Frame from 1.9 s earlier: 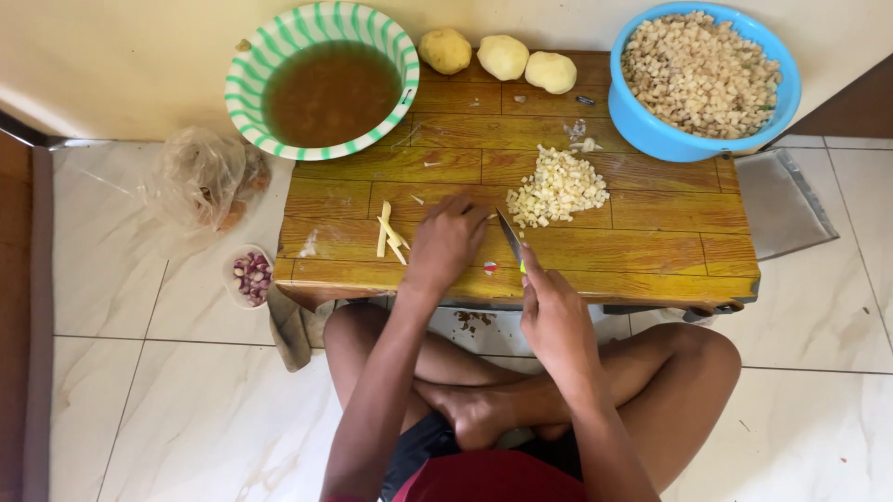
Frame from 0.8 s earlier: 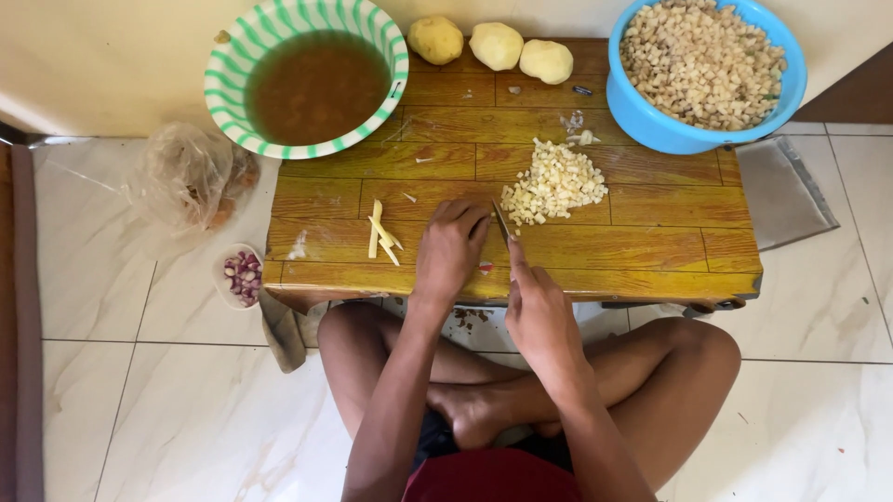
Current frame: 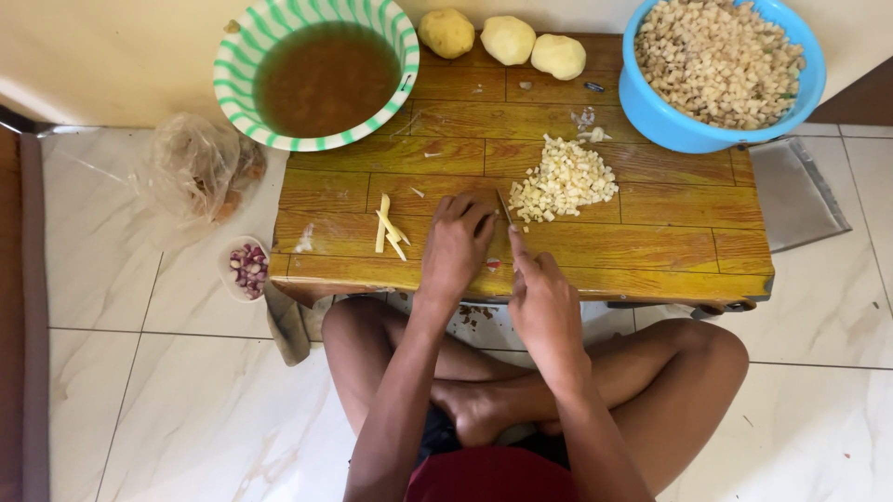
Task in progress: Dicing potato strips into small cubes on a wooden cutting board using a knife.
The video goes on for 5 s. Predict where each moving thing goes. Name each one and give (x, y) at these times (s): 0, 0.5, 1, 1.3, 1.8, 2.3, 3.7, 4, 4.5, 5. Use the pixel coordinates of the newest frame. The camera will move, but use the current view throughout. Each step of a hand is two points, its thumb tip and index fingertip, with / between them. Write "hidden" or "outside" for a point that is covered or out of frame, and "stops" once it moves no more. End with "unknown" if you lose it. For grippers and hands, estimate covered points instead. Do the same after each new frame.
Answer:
small knife with green handle: (512, 229) (510, 243) (505, 220) (512, 235) (503, 250) (509, 234) (502, 242) (496, 242) (475, 253) (475, 254)
left hand: (494, 219)/(494, 215) (489, 218)/(491, 215) (489, 217)/(490, 214) (489, 221)/(490, 216) (486, 221)/(486, 217) (481, 217)/(483, 215) (485, 225)/(485, 218) (456, 218)/(467, 204) (360, 218)/(365, 206) (371, 235)/(389, 232)
right hand: (527, 276)/(514, 226) (522, 288)/(512, 242) (517, 268)/(507, 218) (522, 291)/(514, 235) (518, 311)/(507, 252) (519, 293)/(514, 236) (514, 293)/(505, 243) (514, 294)/(498, 241) (491, 286)/(473, 245) (493, 285)/(477, 246)

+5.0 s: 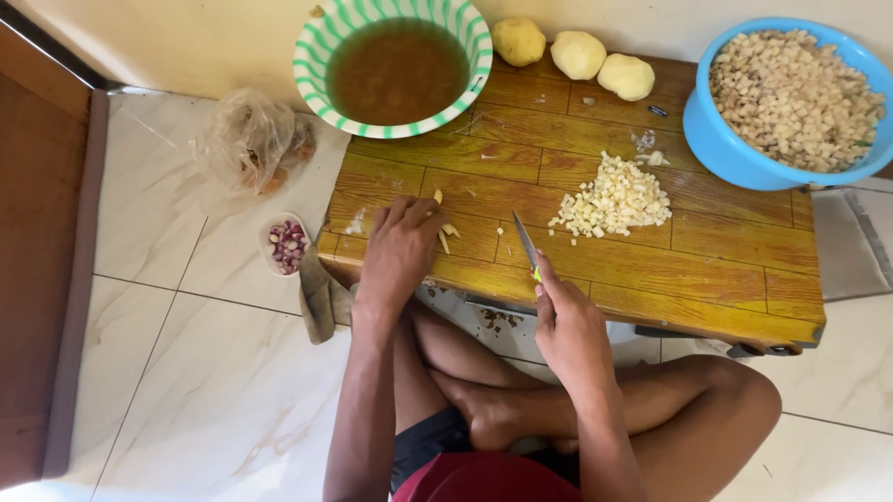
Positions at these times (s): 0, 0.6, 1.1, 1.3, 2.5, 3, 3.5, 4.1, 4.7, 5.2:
small knife with green handle: (532, 258) (581, 251) (584, 260) (581, 258) (581, 256) (574, 253) (570, 250) (564, 243) (563, 242) (580, 268)
long potato strip: (446, 227) (522, 224) hidden hidden (546, 222) (550, 225) (548, 226) (553, 222) (543, 219) (547, 240)
left hand: (431, 225)/(447, 225) (515, 234)/(526, 225) (560, 224)/(560, 222) (559, 226)/(560, 223) (547, 218)/(559, 204) (552, 226)/(555, 211) (550, 226)/(551, 216) (549, 224)/(550, 218) (531, 218)/(541, 196) (551, 242)/(563, 231)
right hand: (546, 291)/(535, 250) (593, 287)/(588, 247) (595, 308)/(586, 261) (588, 309)/(582, 260) (587, 303)/(584, 256) (584, 299)/(576, 253) (581, 299)/(573, 250) (574, 308)/(566, 242) (579, 285)/(565, 244) (594, 303)/(570, 271)

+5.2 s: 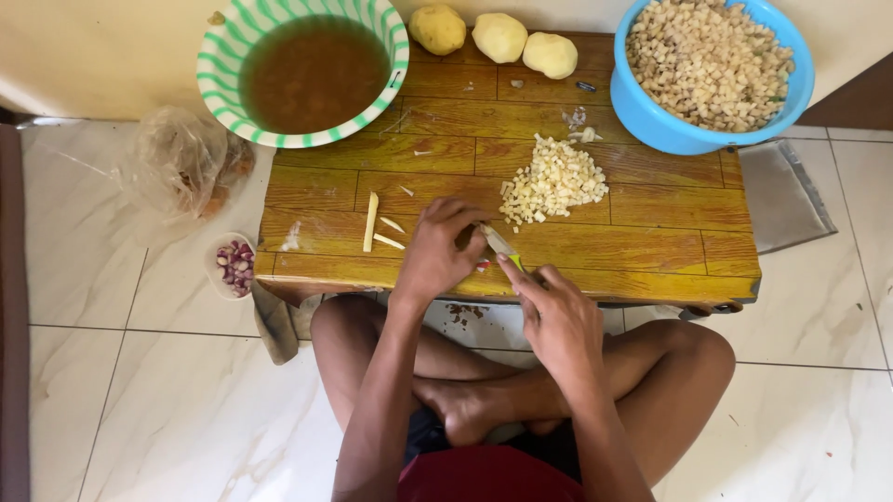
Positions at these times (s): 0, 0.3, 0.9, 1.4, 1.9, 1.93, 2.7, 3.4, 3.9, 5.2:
small knife with green handle: (511, 255) (520, 252) (551, 236) (574, 251) (572, 262) (572, 262) (506, 277) (504, 228) (550, 214) (517, 219)
long potato strip: (481, 230) (492, 230) (511, 240) (510, 249) (493, 235) (492, 234) (466, 213) (472, 217) hidden hidden
left hand: (481, 232)/(491, 220) (482, 231)/(493, 220) (504, 245)/(515, 235) (502, 255)/(508, 254) (501, 251)/(497, 250) (500, 251)/(497, 249) (449, 206)/(464, 191) (464, 218)/(479, 211) (468, 220)/(481, 217) (500, 208)/(501, 204)
right hand: (529, 287)/(502, 259) (539, 286)/(515, 253) (563, 268)/(558, 225) (583, 284)/(587, 249) (580, 293)/(582, 259) (579, 294)/(581, 260) (528, 302)/(517, 278) (517, 248)/(514, 224) (564, 239)/(561, 209) (523, 279)/(521, 221)

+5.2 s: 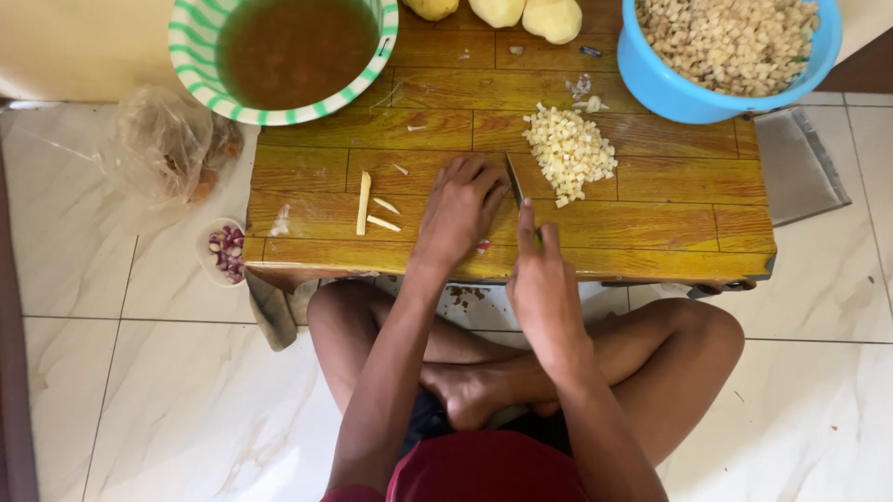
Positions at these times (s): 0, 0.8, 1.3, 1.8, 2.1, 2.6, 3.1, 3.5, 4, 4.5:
small knife with green handle: (522, 201) (524, 228) (518, 227) (514, 214) (521, 210) (508, 212) (506, 228) (514, 207) (505, 236) (524, 216)
left hand: (503, 189)/(505, 185) (502, 188)/(506, 189) (496, 189)/(498, 180) (492, 190)/(494, 183) (491, 191)/(493, 183) (488, 193)/(489, 187) stops
right hand: (530, 264)/(526, 202) (536, 288)/(529, 231) (528, 291)/(526, 225) (523, 278)/(521, 213) (528, 271)/(530, 207) (516, 278)/(518, 214) (515, 285)/(510, 229) (521, 262)/(517, 207) (518, 297)/(509, 235) (541, 265)/(529, 213)

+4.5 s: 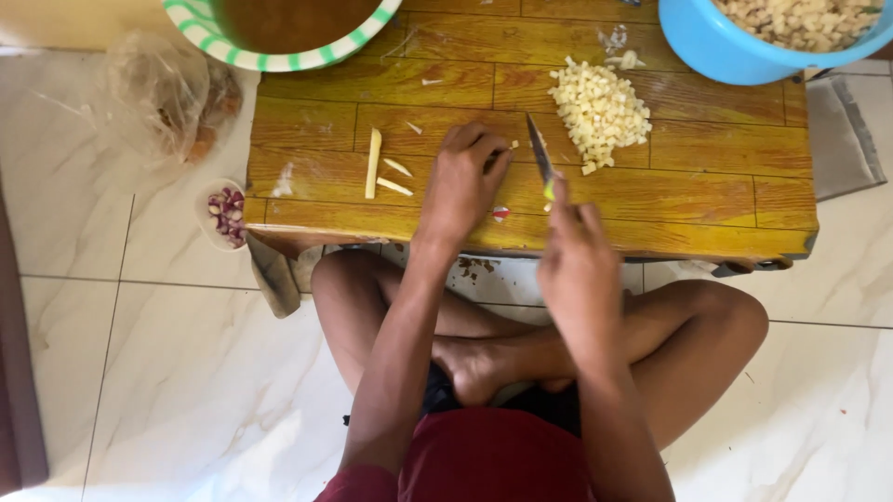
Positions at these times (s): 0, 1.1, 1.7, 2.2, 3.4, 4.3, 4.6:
small knife with green handle: (548, 181) (571, 174) (540, 200) (538, 171) (538, 198) (532, 170) (531, 177)
right hand: (563, 236)/(555, 178) (588, 208)/(577, 175) (553, 243)/(546, 197) (556, 226)/(542, 176) (550, 269)/(546, 197) (547, 240)/(539, 171) (545, 250)/(535, 179)

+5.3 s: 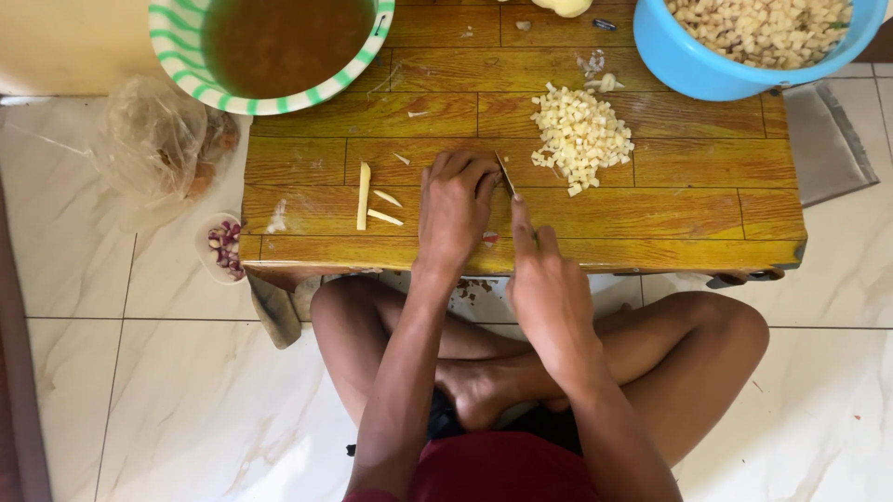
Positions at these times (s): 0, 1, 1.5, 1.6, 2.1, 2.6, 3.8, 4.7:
small knife with green handle: (515, 197) (508, 177) (510, 198) (510, 197) (512, 190) (499, 182) (546, 213) (545, 192)
short potato strip: (385, 218) (385, 218) (385, 218) (385, 218) (385, 218) (385, 218) (440, 199) hidden
left hand: (497, 173)/(499, 172) (495, 179)/(496, 175) (487, 176)/(489, 173) (488, 177)/(490, 175) (488, 179)/(490, 173) (486, 182)/(488, 176) (430, 197)/(434, 196) (515, 178)/(515, 172)
right hand: (536, 265)/(520, 197) (525, 248)/(511, 181) (530, 261)/(519, 198) (528, 268)/(516, 200) (532, 251)/(517, 189) (527, 248)/(505, 187) (560, 244)/(549, 202) (555, 240)/(539, 188)

